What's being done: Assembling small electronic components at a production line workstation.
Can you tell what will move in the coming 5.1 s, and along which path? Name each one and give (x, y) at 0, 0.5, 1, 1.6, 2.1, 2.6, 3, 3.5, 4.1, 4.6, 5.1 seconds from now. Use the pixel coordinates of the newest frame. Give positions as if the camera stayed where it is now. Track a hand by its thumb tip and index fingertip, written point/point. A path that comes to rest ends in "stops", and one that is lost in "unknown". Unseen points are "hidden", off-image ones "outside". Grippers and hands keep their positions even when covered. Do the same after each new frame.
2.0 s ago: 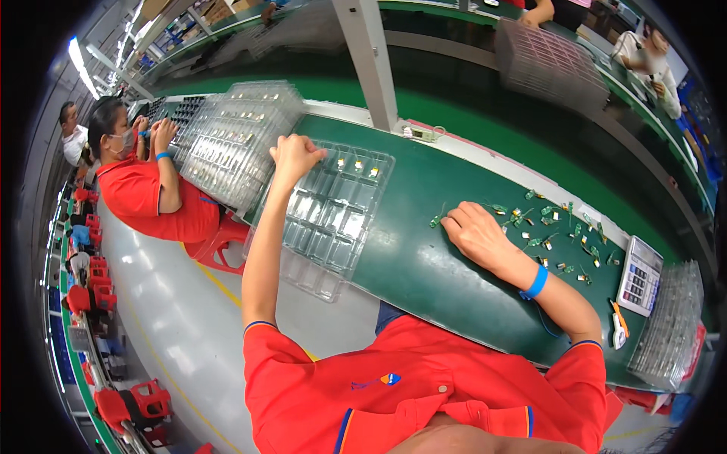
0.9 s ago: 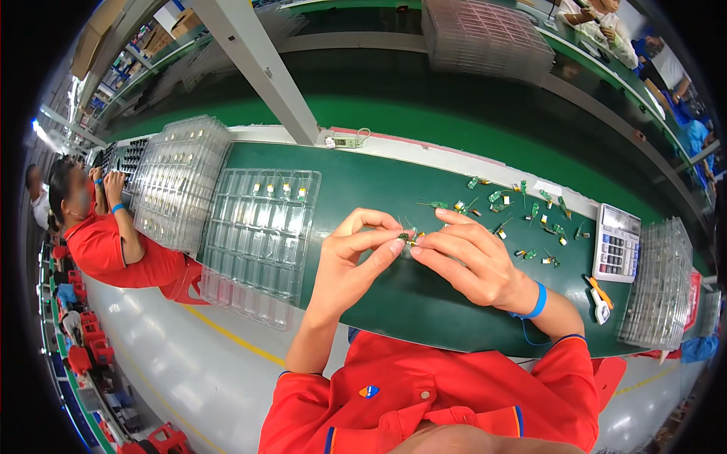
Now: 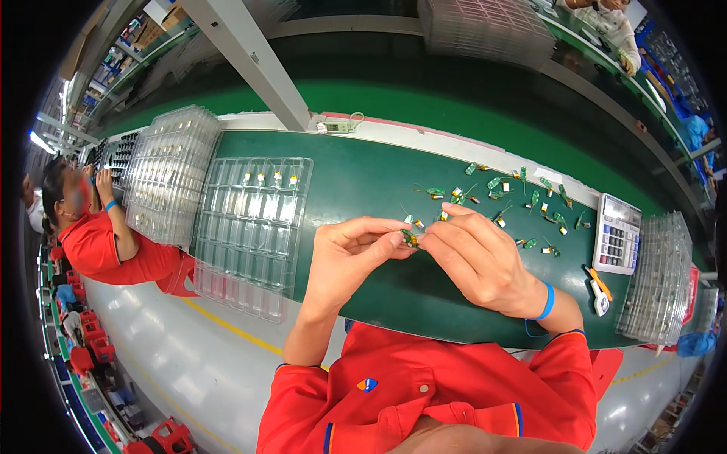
small green circuit board with wire: (410, 238) (413, 242) (413, 239) (418, 230) (423, 238) (423, 243) (418, 242) (423, 247) (419, 228) (363, 232) hidden
left hand: (395, 237)/(403, 226) (400, 243)/(404, 229) (400, 239)/(407, 226) (411, 239)/(412, 221) (404, 238)/(405, 225) (407, 248)/(402, 239) (407, 249)/(406, 234) (413, 251)/(414, 244) (358, 235)/(356, 231) (349, 236)/(344, 221) (197, 161)/(183, 143)
right hand: (440, 252)/(431, 237) (433, 252)/(435, 241) (425, 248)/(432, 239) (430, 246)/(433, 226) (430, 254)/(433, 228) (429, 257)/(433, 234) (428, 250)/(432, 231) (430, 251)/(434, 237) (429, 235)/(425, 221) (398, 246)/(387, 208) (695, 262)/(584, 71)

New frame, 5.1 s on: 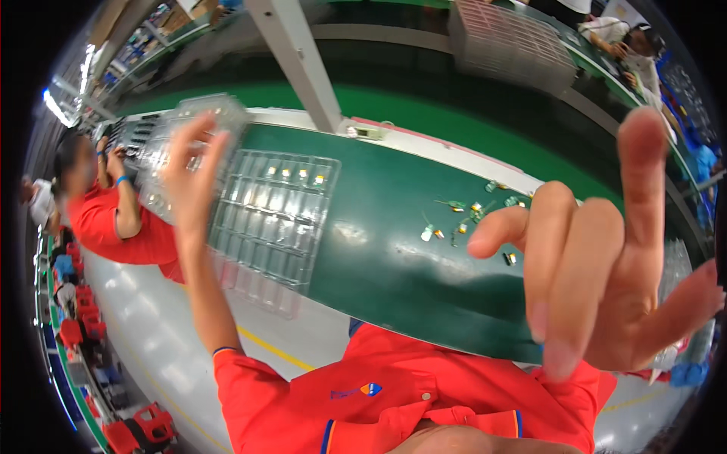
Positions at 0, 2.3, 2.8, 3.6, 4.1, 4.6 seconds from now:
small green circuit board with wire: (428, 233) (428, 233) (435, 222) (459, 208) (463, 219) (459, 222)
left hand: (224, 148)/(212, 128) (410, 234)/(400, 227) (429, 228)/(425, 223) (451, 219)/(456, 203) (449, 224)/(452, 213) (450, 227)/(454, 215)
right hand: (690, 265)/(607, 108) (542, 253)/(539, 245) (443, 229)/(448, 219) (476, 230)/(475, 214) (488, 234)/(482, 215) (482, 249)/(473, 224)

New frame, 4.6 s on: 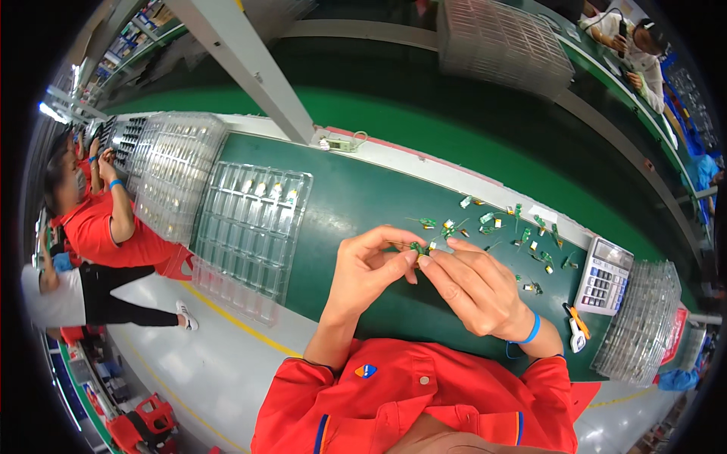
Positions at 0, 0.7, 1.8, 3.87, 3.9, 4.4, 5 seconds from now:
small green circuit board with wire: (420, 251) (418, 259) (440, 261) (440, 265) (440, 265) (436, 267) (436, 255)
left hand: (412, 254)/(417, 242) (409, 259)/(417, 251) (426, 256)/(430, 249) (426, 266)/(426, 254) (426, 267)/(426, 256) (423, 271)/(417, 264) (423, 261)/(418, 247)
right hand: (442, 279)/(430, 259) (440, 284)/(429, 268) (468, 268)/(460, 260) (442, 271)/(452, 260) (442, 272)/(452, 261) (438, 273)/(449, 260) (441, 262)/(448, 249)

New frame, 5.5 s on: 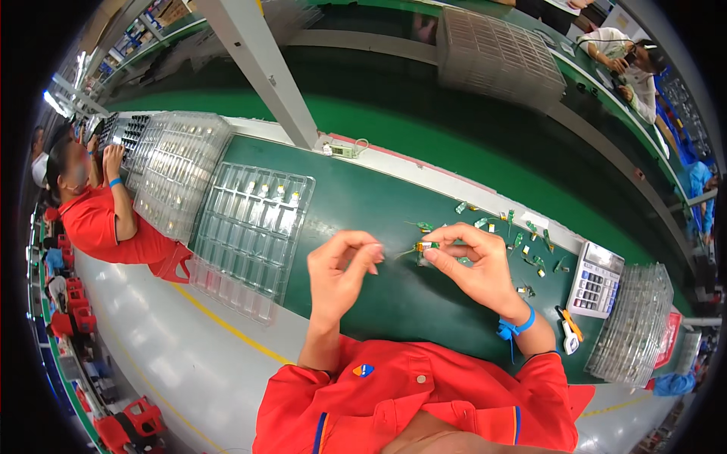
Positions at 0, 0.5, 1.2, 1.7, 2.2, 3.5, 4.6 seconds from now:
small green circuit board with wire: (426, 246) (378, 261) hidden hidden hidden hidden hidden
small green circuit board with wire: (425, 226) (425, 226) (425, 226) (430, 223) (427, 235) (426, 242) (435, 246)
left hand: (374, 247)/(375, 243) (371, 260)/(372, 249) (218, 178)/(216, 173) (376, 254)/(378, 245) (415, 230)/(420, 226) (418, 243)/(423, 231) (426, 252)/(431, 239)
right hand: (431, 255)/(430, 241) (406, 272)/(403, 248) (448, 213)/(450, 201) (439, 226)/(438, 219) (439, 242)/(441, 226) (443, 255)/(445, 247) (446, 256)/(453, 250)

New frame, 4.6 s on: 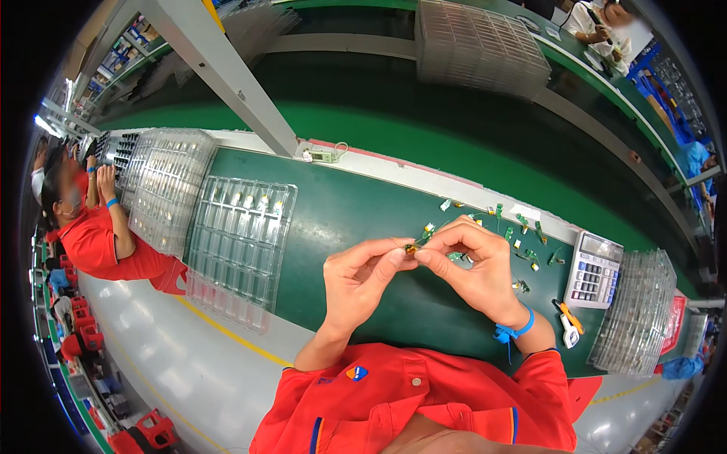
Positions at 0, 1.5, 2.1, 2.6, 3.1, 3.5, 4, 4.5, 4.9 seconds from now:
small green circuit board with wire: (410, 249) (411, 253) (416, 261) (417, 258) (417, 262) (420, 266) (421, 265) (428, 278) (436, 273)
left hand: (402, 255)/(406, 241) (397, 256)/(392, 246) (403, 261)/(395, 254) (404, 261)/(392, 255) (405, 265)/(410, 260) unknown
right hand: (423, 257)/(430, 251) (418, 262)/(424, 247) (424, 271)/(427, 253) (424, 270)/(426, 252) (422, 269)/(425, 247) (422, 272)/(427, 257) (418, 276)/(423, 251) (417, 291)/(412, 272) (429, 280)/(412, 274)

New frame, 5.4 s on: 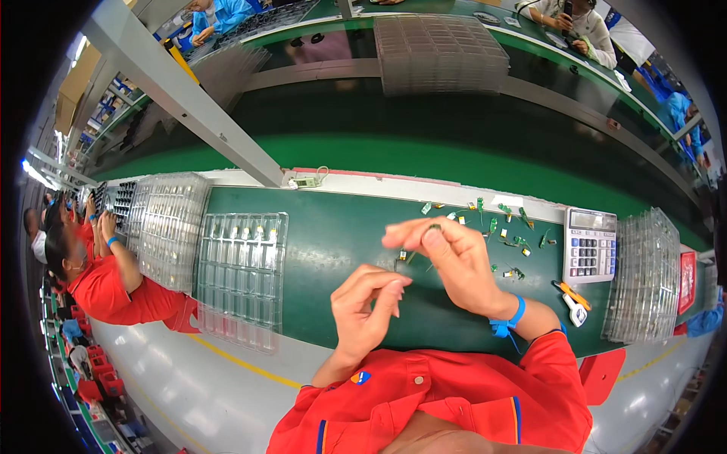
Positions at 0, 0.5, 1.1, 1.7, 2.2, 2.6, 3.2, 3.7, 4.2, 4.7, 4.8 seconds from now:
small green circuit board with wire: (434, 229) (395, 246) (396, 262) (396, 261) (396, 260) (396, 260) (385, 253) (364, 246) (393, 253) (391, 275) (394, 276)
left hand: (399, 282)/(404, 276) (383, 256)/(386, 252) (384, 258)/(387, 258) (383, 252)/(389, 250) (375, 250)/(397, 252) (372, 261)/(407, 244) (383, 257)/(400, 243) (353, 246)/(370, 231) (389, 263)/(387, 230) (388, 287)/(383, 245) (395, 287)/(390, 248)
right hand: (432, 236)/(406, 246) (401, 274)/(383, 228) (401, 276)/(403, 258) (402, 274)/(404, 256) (400, 264)/(392, 255) (407, 269)/(396, 267) (416, 241)/(383, 256) (413, 238)/(382, 264) (402, 262)/(395, 246) (401, 286)/(399, 260) (404, 288)/(403, 265)

